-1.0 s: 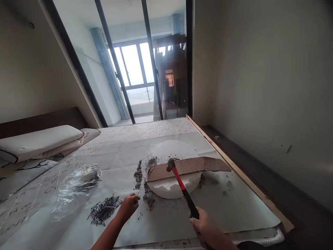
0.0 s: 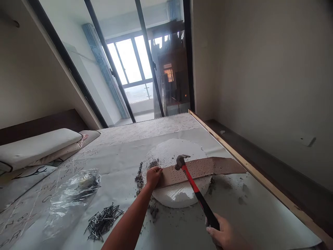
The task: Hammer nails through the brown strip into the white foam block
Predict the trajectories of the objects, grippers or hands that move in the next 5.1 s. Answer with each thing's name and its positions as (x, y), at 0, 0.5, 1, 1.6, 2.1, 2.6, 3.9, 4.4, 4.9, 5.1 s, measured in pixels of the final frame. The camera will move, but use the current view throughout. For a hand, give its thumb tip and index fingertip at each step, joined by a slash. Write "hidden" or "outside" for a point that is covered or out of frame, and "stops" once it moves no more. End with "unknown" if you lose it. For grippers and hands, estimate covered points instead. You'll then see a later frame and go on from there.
red and black claw hammer: (196, 189) (186, 185) (173, 182) (171, 186) (173, 188) (183, 206) (195, 195) (191, 192) (186, 189) (185, 187)
thin metal nail: (162, 171) (162, 172) (162, 173) (162, 175) (151, 171) hidden hidden hidden hidden hidden
left hand: (162, 169)/(162, 171) (162, 172)/(163, 174) (162, 174)/(163, 176) (162, 175)/(163, 176) (152, 172)/(154, 169) (132, 207)/(135, 206) (162, 169)/(163, 171) (163, 169)/(164, 170) (164, 172)/(165, 172) (164, 172)/(165, 173)
right hand: (206, 229)/(207, 228) (197, 217)/(201, 217) (189, 209)/(186, 206) (190, 214)/(187, 211) (190, 218)/(187, 214) outside (208, 240)/(207, 236) unknown

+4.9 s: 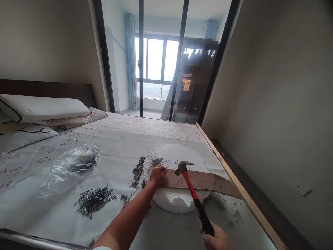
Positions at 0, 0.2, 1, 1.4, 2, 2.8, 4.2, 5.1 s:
red and black claw hammer: (190, 191) (188, 190) (179, 176) (179, 177) (181, 185) (190, 206) hidden (189, 184)
thin metal nail: (167, 169) (167, 171) (166, 171) (165, 170) (156, 165) hidden hidden hidden
left hand: (166, 170)/(167, 171) (166, 170)/(167, 172) (165, 172)/(166, 173) (165, 173)/(166, 174) (154, 164)/(156, 165) (126, 200)/(129, 199) (170, 167)/(170, 169) (169, 171)/(169, 173)

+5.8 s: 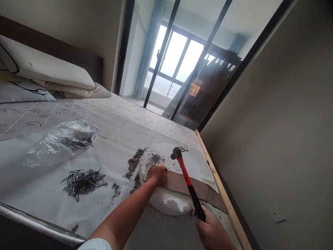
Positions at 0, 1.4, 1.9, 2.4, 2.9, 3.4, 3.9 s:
red and black claw hammer: (189, 183) (184, 193) (168, 216) (153, 238) stops
thin metal nail: (168, 171) (161, 161) hidden hidden hidden hidden hidden
left hand: (168, 173)/(168, 176) (162, 162)/(163, 162) (145, 169)/(148, 167) (147, 169)/(145, 167) (148, 167)/(147, 167) stops
right hand: (192, 221)/(193, 223) (192, 233)/(191, 230) unknown

